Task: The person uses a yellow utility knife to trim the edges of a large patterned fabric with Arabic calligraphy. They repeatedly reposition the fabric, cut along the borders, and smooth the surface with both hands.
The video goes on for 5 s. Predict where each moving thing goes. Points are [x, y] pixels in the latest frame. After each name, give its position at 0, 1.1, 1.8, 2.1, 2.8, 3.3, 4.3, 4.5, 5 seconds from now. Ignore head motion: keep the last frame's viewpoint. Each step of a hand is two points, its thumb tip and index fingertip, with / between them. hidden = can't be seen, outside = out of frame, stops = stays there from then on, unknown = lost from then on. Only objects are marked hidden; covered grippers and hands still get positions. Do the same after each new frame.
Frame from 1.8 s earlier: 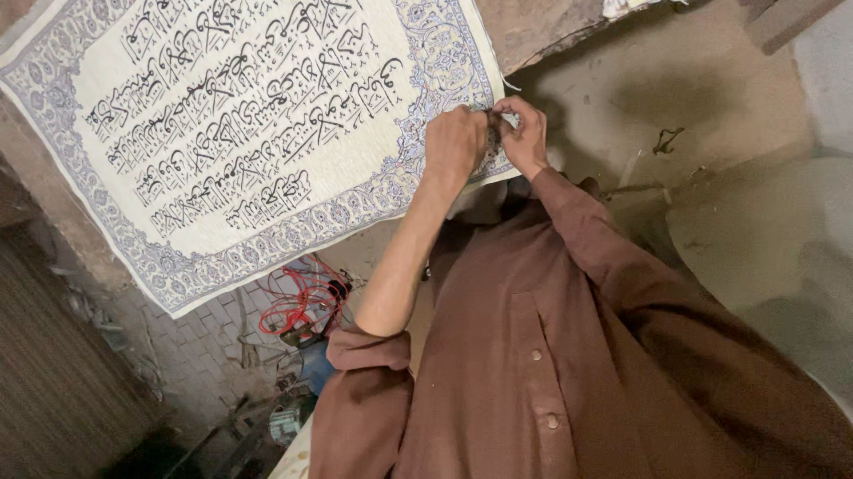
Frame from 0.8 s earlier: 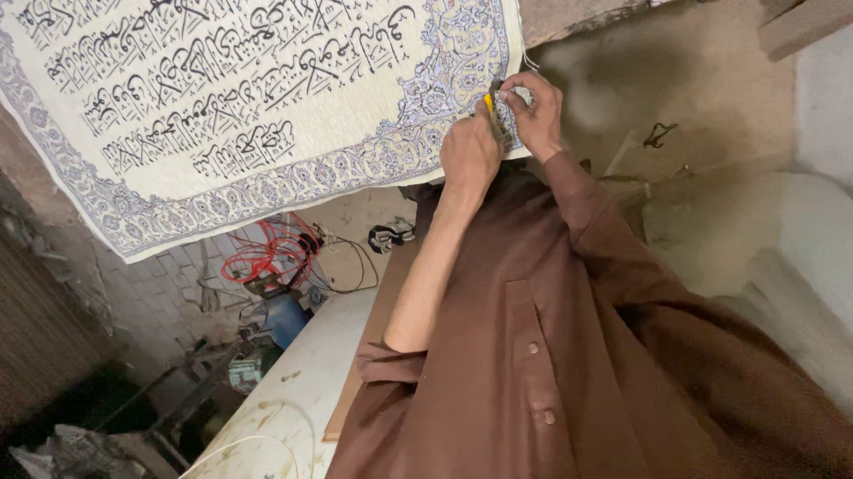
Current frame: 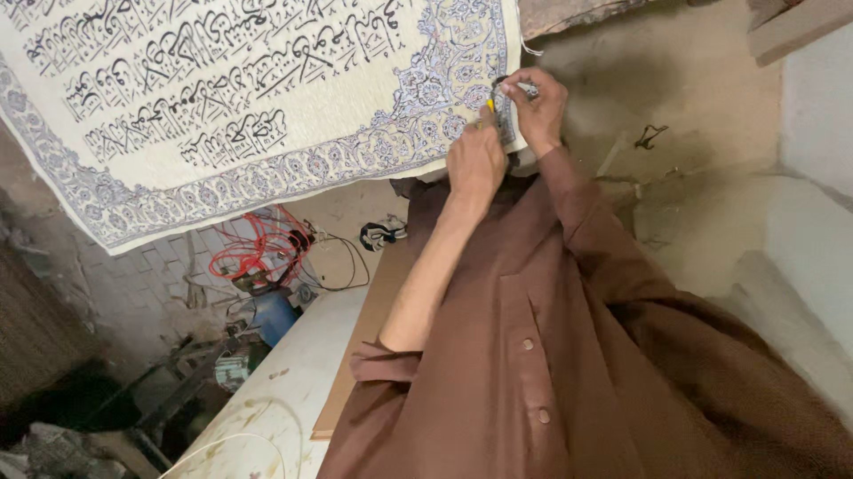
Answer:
patterned fabric with Arabic calligraphy: [229, 33] [186, 38] outside outside outside outside outside outside outside
yellow utility knife: [490, 106] [477, 140] [471, 115] [506, 123] [520, 130] [518, 122] [530, 117] [532, 115] [512, 117]
short fabric scrap: [526, 90] [508, 109] hidden hidden hidden hidden hidden hidden hidden
left hand: [486, 135]/[480, 111] [475, 173]/[471, 134] [456, 139]/[463, 106] [470, 139]/[499, 114] [486, 136]/[519, 121] [487, 144]/[513, 115] [512, 132]/[529, 107] [515, 127]/[523, 107] [491, 124]/[506, 107]
right hand: [509, 87]/[513, 83] [520, 85]/[528, 79] [506, 122]/[503, 119] [512, 120]/[514, 118] [529, 128]/[537, 123] [522, 118]/[531, 114] [540, 116]/[543, 118] [541, 125]/[545, 121] [551, 122]/[551, 123]

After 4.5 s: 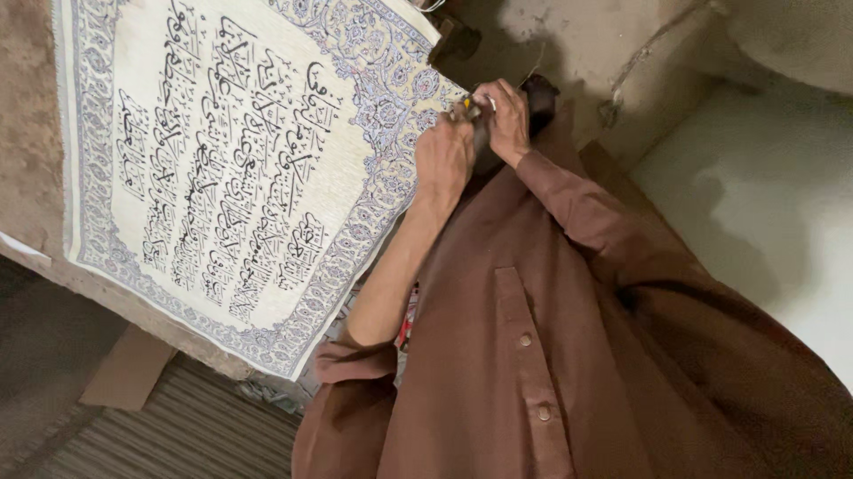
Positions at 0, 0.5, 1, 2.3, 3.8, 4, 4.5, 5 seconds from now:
patterned fabric with Arabic calligraphy: [224, 153] [226, 149] [212, 156] [187, 140] [195, 159] [200, 146] [192, 148] [214, 186]
yellow utility knife: [465, 105] [453, 124] [421, 161] [384, 174] [351, 237] [359, 206] [372, 186] [311, 294]
long fabric border strip: hidden [476, 110] [474, 117] [445, 122] [444, 156] [432, 153] [414, 165] [400, 204]
left hand: [461, 128]/[454, 108] [443, 146]/[443, 122] [400, 181]/[409, 156] [380, 186]/[389, 156] [352, 247]/[360, 219] [373, 231]/[371, 193] [375, 205]/[374, 178] [311, 303]/[315, 276]
right hand: [485, 99]/[482, 94] [488, 90]/[490, 89] [511, 74]/[512, 75] [469, 98]/[472, 94] [482, 125]/[487, 114] [426, 156]/[429, 125] [406, 166]/[409, 158] [439, 170]/[440, 164]

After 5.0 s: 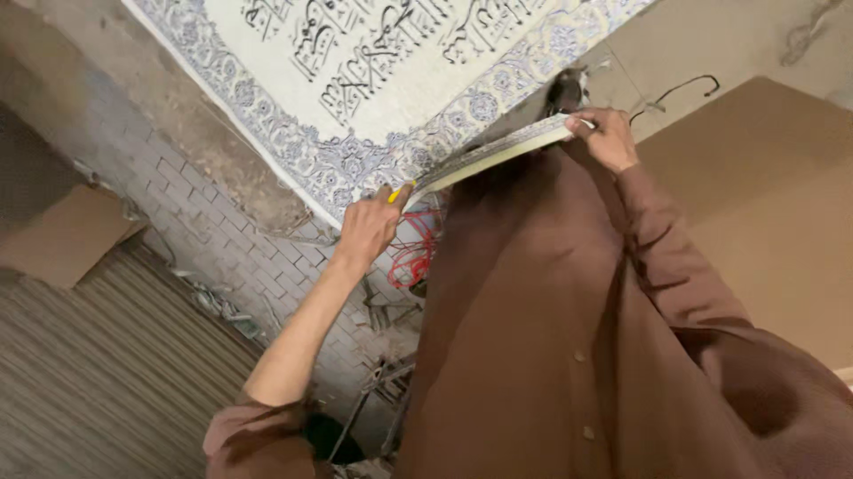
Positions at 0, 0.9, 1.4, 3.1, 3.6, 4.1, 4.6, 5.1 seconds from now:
patterned fabric with Arabic calligraphy: [367, 20] [326, 119] [339, 147] [342, 119] [342, 119] outside outside outside
yellow utility knife: [396, 194] [396, 195] [319, 256] hidden [299, 317] outside [176, 155] [151, 73]
long fabric border strip: [507, 146] [434, 184] [407, 209] [349, 237] [306, 266] [202, 352] hidden hidden
left hand: [391, 205]/[409, 176] [398, 210]/[400, 188] [316, 268]/[327, 246] [250, 294]/[251, 291] [304, 319]/[290, 306] [156, 349]/[151, 351] [162, 146]/[180, 130] [162, 62]/[162, 42]
right hand: [571, 121]/[570, 118] [430, 187]/[430, 189] [441, 196]/[443, 200] [343, 264]/[350, 258] [245, 342]/[240, 329] [371, 142]/[388, 127] [367, 86]/[380, 64] [342, 77]/[360, 32]

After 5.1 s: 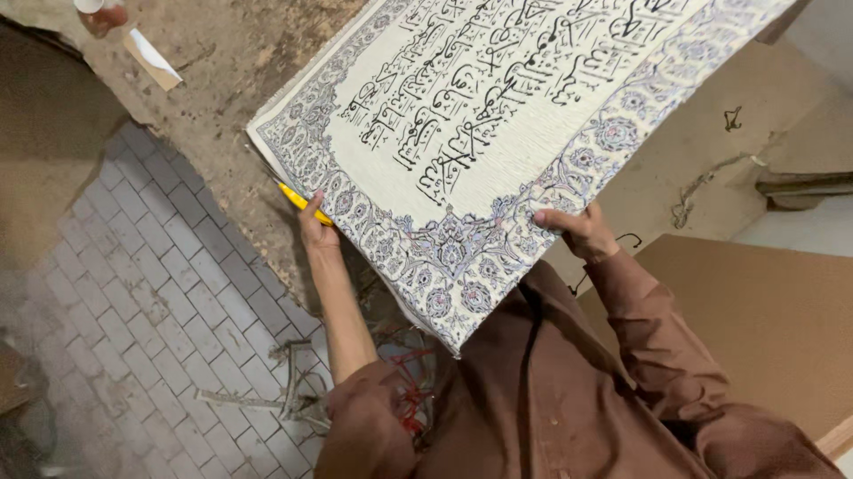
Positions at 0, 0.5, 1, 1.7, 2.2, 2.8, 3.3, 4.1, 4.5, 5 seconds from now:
patterned fabric with Arabic calligraphy: [513, 67] [434, 60] [500, 5] [523, 16] outside outside outside outside outside outside
yellow utility knife: [301, 202] [316, 295] [524, 232] [557, 262] [671, 109] [765, 70] [768, 67] [751, 73] [751, 73] [739, 75]
left hand: [320, 195]/[318, 181] [337, 275]/[324, 257] [548, 218]/[515, 224] [587, 260]/[569, 254] [700, 118]/[684, 121] [743, 95]/[759, 63] [750, 87]/[765, 61] [749, 82]/[732, 92] [753, 76]/[737, 82] [741, 83]/[724, 93]
right hand: [545, 219]/[544, 193] [638, 184]/[617, 138] [689, 99]/[683, 79] [724, 102]/[730, 90] [744, 103]/[739, 102] [739, 87]/[737, 85] [732, 88]/[742, 76] [727, 95]/[738, 80] [735, 88]/[742, 82] [741, 81]/[742, 79]

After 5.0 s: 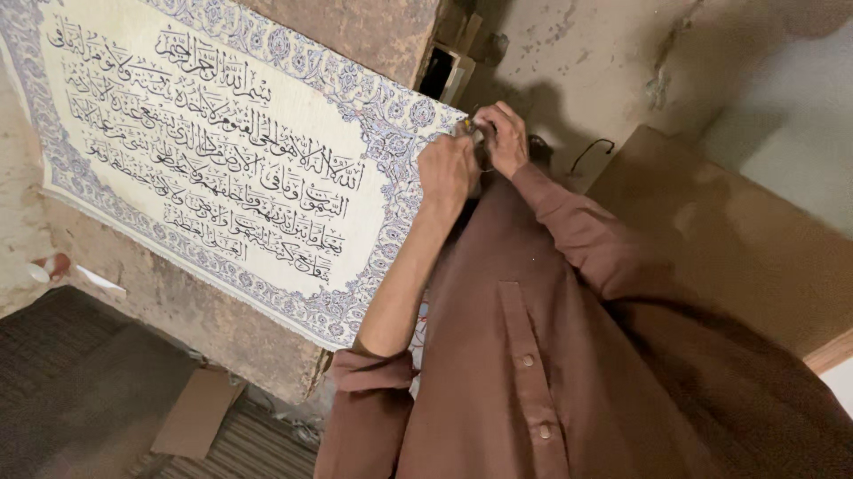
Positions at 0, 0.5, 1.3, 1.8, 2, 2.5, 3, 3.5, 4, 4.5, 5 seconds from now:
patterned fabric with Arabic calligraphy: [211, 140] [202, 149] [222, 167] [215, 178] [204, 181] [216, 182] [226, 192] [226, 248] [283, 282] [302, 299] [324, 292]
yellow utility knife: [465, 126] [460, 138] [436, 190] [458, 160] [434, 199] [408, 243] [426, 193] [373, 311] [385, 298] [361, 346] [360, 355]
long fabric border strip: hidden [477, 131] [471, 178] [482, 159] [472, 170] [455, 201] [457, 189] [450, 234] [423, 279] [419, 286] [411, 305]
left hand: [466, 143]/[458, 156] [453, 155]/[449, 150] [439, 203]/[447, 166] [457, 170]/[454, 160] [430, 209]/[433, 189] [406, 263]/[416, 229] [429, 207]/[430, 189] [371, 324]/[378, 296] [386, 310]/[388, 288] [367, 360]/[367, 336] [366, 366]/[365, 349]
right hand: [480, 117]/[479, 116] [485, 117]/[485, 113] [472, 162]/[478, 155] [479, 153]/[478, 150] [483, 151]/[485, 148] [461, 198]/[467, 173] [451, 179]/[456, 173] [474, 209]/[484, 192] [421, 271]/[426, 262] [438, 269]/[443, 259] [402, 312]/[407, 303]

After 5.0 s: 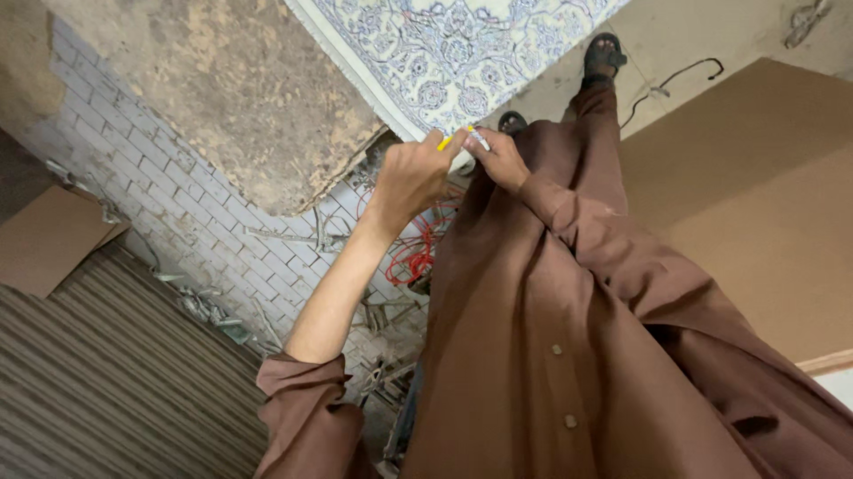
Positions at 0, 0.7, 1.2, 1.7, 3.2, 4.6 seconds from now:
patterned fabric with Arabic calligraphy: [446, 27] [472, 35] [462, 44] [459, 54] [464, 42] outside
yellow utility knife: [448, 141] [424, 167] [407, 193] [418, 134] [450, 148] [245, 320]
long fabric border strip: [477, 144] [460, 171] [458, 171] hidden [497, 137] [276, 262]
left hand: [446, 161]/[462, 133] [422, 183]/[437, 160] [401, 208]/[418, 180] [418, 152]/[410, 118] [447, 164]/[456, 134] [269, 317]/[250, 325]
right hand: [468, 145]/[468, 144] [465, 156]/[468, 153] [466, 162]/[464, 144] [500, 130]/[501, 106] [494, 136]/[496, 133] [444, 107]/[463, 82]

